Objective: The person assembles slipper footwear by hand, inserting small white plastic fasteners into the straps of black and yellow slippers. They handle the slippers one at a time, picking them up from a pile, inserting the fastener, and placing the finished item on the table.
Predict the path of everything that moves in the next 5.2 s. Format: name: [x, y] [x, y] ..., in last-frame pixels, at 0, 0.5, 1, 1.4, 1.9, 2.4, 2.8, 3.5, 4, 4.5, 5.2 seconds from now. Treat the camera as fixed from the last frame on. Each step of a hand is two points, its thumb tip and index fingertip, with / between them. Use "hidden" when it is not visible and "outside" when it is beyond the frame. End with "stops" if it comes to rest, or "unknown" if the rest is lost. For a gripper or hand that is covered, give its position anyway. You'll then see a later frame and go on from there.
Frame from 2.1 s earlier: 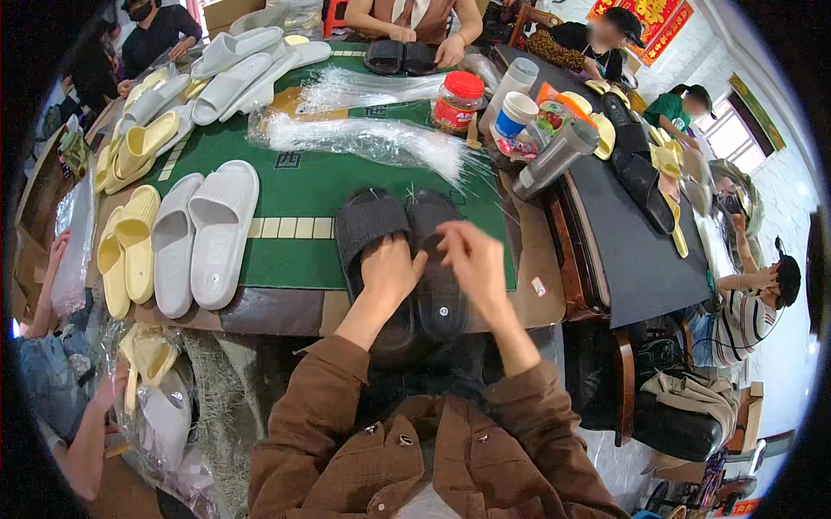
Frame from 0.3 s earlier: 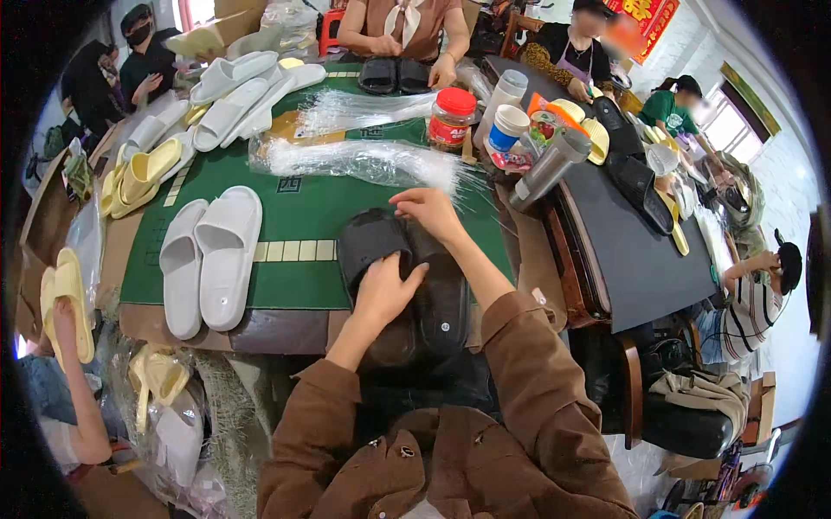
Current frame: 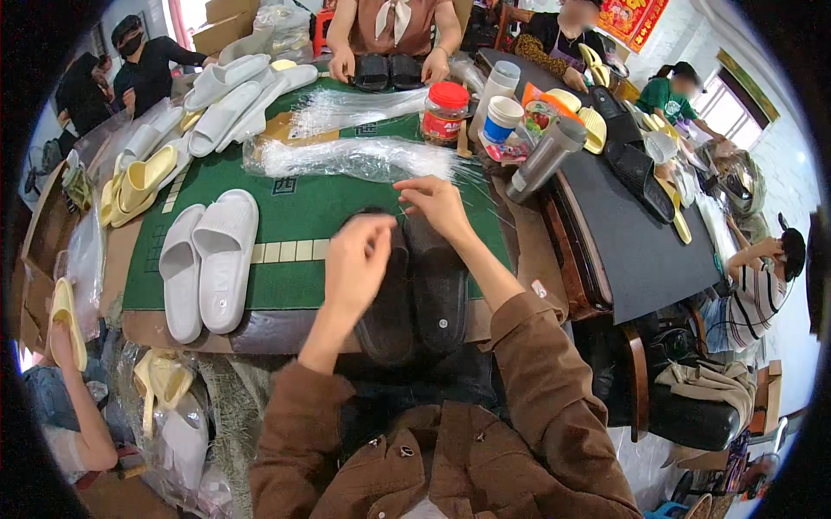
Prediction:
left hand: [391, 232]/[389, 221] [395, 198]/[393, 198] [389, 198]/[387, 200] [392, 198]/[390, 202] [396, 200]/[390, 203] [401, 205]/[392, 208] [403, 205]/[396, 203] [393, 197]/[391, 197] [386, 193]/[384, 195] [392, 197]/[389, 199] [391, 199]/[389, 200]
right hand: [405, 189]/[397, 184] [406, 196]/[403, 190] [401, 203]/[398, 198] [401, 202]/[401, 200] [407, 194]/[405, 195] [428, 179]/[425, 178] [419, 183]/[415, 180] [403, 196]/[400, 194] stops

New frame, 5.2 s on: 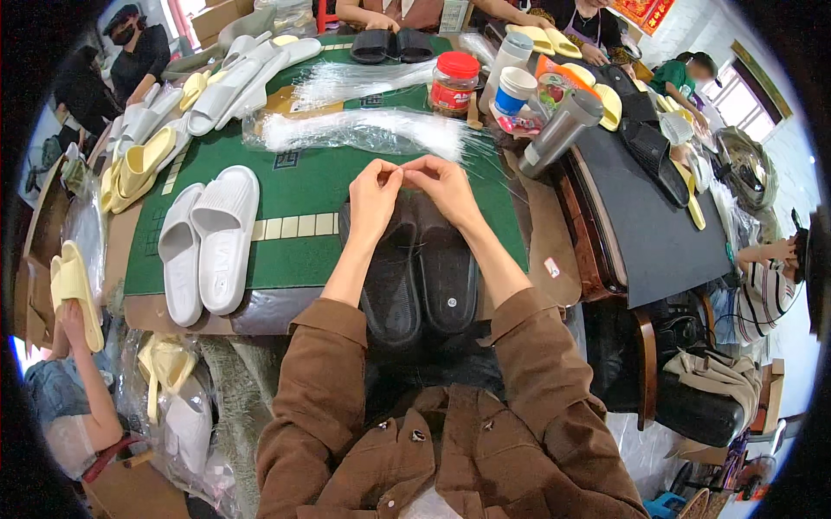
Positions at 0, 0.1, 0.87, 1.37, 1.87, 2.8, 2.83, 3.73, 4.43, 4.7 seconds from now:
black slipper: [387, 267] [387, 267] [387, 267] [387, 267] [387, 267] [312, 229] [302, 229] [211, 223] [213, 232] [213, 232]
black slipper: [445, 259] [445, 259] [445, 259] [445, 259] [445, 259] [370, 242] [357, 242] [260, 236] [269, 232] [269, 232]
black slipper: [654, 161] [654, 161] [654, 161] [654, 161] [654, 161] [654, 161] [654, 161] [651, 161] [634, 246] [638, 253]
black slipper: [631, 97] [631, 97] [631, 97] [631, 97] [631, 97] [631, 97] [631, 97] [631, 97] [648, 178] [645, 191]
thin white plastic fastener: [401, 170] [403, 169] [429, 171] [638, 143] hidden hidden hidden [698, 240] [675, 208] [673, 210]
left hand: [399, 170]/[396, 172] [399, 171]/[396, 171] [407, 180]/[403, 175] [407, 179]/[407, 179] [421, 230]/[423, 210] [349, 257]/[346, 229] [335, 256]/[332, 228] [237, 259]/[233, 237] [249, 256]/[242, 237] [240, 258]/[236, 236]
right hand: [408, 173]/[404, 170] [409, 171]/[405, 169] [465, 140]/[461, 143] [659, 147]/[660, 144] [661, 195]/[658, 192] [622, 200]/[619, 197] [622, 200]/[618, 197] [659, 169]/[664, 180] [664, 257]/[664, 257] [671, 223]/[682, 195]

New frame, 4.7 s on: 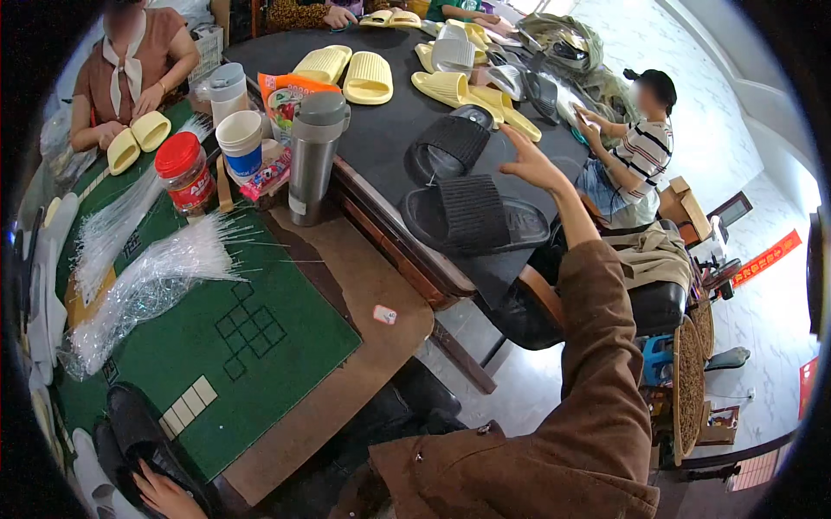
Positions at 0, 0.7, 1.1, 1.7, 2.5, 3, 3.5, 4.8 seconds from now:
black slipper: [117, 461] [117, 461] [117, 461] [129, 488] [127, 509] stops
black slipper: [148, 444] [148, 444] [148, 444] [146, 454] [139, 478] stops
black slipper: [474, 215] [474, 219] [379, 302] [248, 387] [238, 400] [235, 410] [232, 428] [232, 428]
black slipper: [449, 145] [453, 168] [402, 236] [274, 339] [274, 352] [281, 359] [277, 376] [277, 376]
thin white plastic fastener: [491, 160] [482, 183] [475, 198] hidden hidden hidden [258, 409] [335, 396]
left hand: [155, 475]/[137, 460] [153, 475]/[136, 456] [156, 474]/[136, 456] [145, 474]/[126, 458] [240, 374]/[193, 354] [239, 386]/[202, 365] [256, 426]/[248, 410] [218, 459]/[211, 446]
right hand: [497, 163]/[496, 125] [493, 197]/[490, 176] [409, 278]/[423, 264] [246, 364]/[261, 348] [291, 321]/[276, 299] [304, 339]/[300, 323] [267, 405]/[268, 397] [374, 392]/[358, 392]

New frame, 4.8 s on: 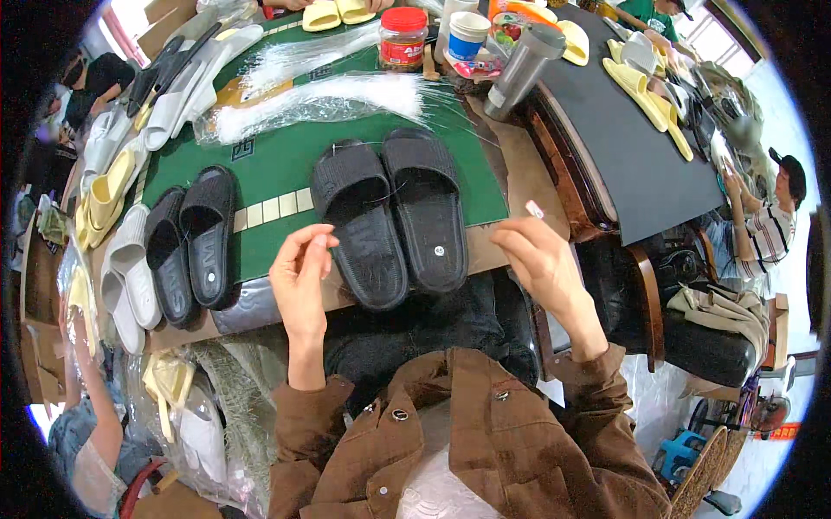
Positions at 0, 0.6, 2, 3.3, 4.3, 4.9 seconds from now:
thin white plastic fastener: [483, 228] [411, 230] hidden [418, 115] [355, 153] [351, 153]
left hand: [322, 238]/[325, 224] [360, 225]/[367, 213] [415, 222]/[378, 185] [411, 194]/[375, 194] [401, 219]/[368, 212] [364, 201]/[352, 165]
right hand: [509, 253]/[500, 241] [438, 246]/[431, 237] [421, 202]/[411, 181] [425, 116]/[425, 111] [359, 147]/[357, 150] [356, 152]/[350, 145]

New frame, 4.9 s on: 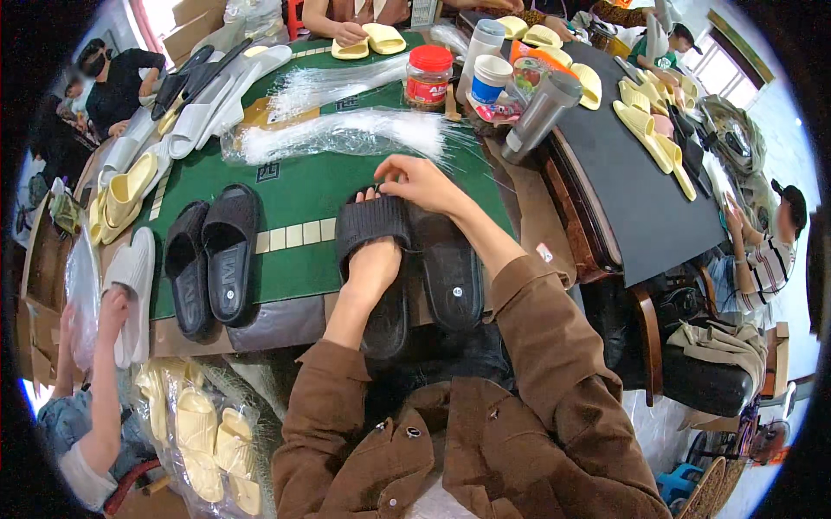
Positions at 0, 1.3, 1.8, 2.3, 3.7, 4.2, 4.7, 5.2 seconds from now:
thin white plastic fastener: [378, 186] [403, 159] [401, 157] [401, 163] [406, 168] stops
left hand: [386, 234]/[377, 198] [400, 168]/[397, 165] [395, 162]/[397, 167] [392, 162]/[394, 166] [400, 170]/[398, 173] [402, 168]/[401, 168] [399, 170]/[396, 166] [398, 174]/[395, 173]
right hand: [383, 186]/[377, 178] [406, 160]/[406, 158] [406, 158]/[399, 148] [412, 161]/[407, 161] [410, 175]/[407, 168] [416, 170]/[414, 166] [411, 173]/[410, 169] [408, 174]/[409, 171]

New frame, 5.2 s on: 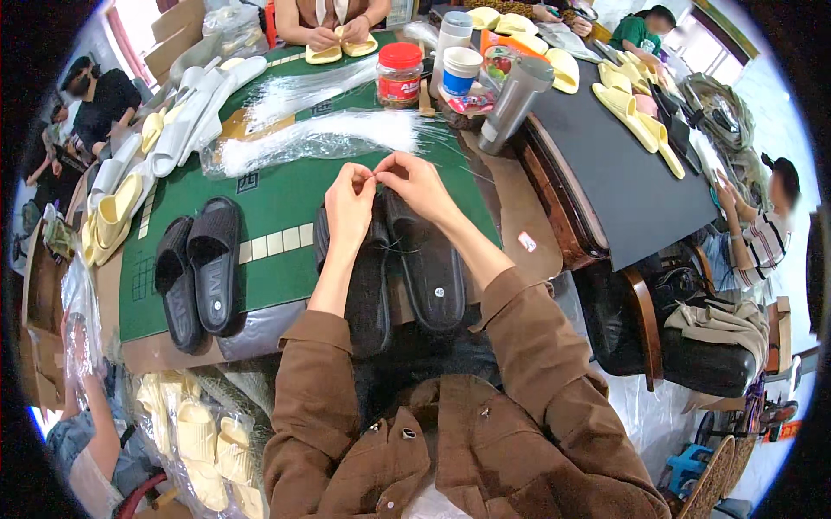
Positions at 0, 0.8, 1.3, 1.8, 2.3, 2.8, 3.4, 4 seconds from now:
black slipper: [360, 276] [360, 276] [360, 276] [360, 276] [360, 276] [360, 276] [355, 261] [209, 281]
black slipper: [426, 256] [426, 256] [426, 256] [426, 256] [426, 256] [426, 256] [425, 244] [258, 262]
thin white plastic fastener: [375, 174] [387, 180] [395, 175] [427, 158] [560, 184] [656, 218] [642, 210] [660, 217]
left hand: [369, 177]/[365, 175] [373, 182]/[369, 182] [372, 181]/[369, 180] [390, 180]/[386, 179] [390, 182]/[388, 182] [420, 271]/[414, 244] [426, 257]/[401, 225] [244, 265]/[237, 246]
right hand: [379, 175]/[379, 172] [395, 149]/[394, 153] [432, 135]/[426, 141] [484, 108]/[480, 111] [694, 158]/[689, 154] [607, 178]/[603, 177] [605, 178]/[603, 180] [600, 179]/[597, 179]

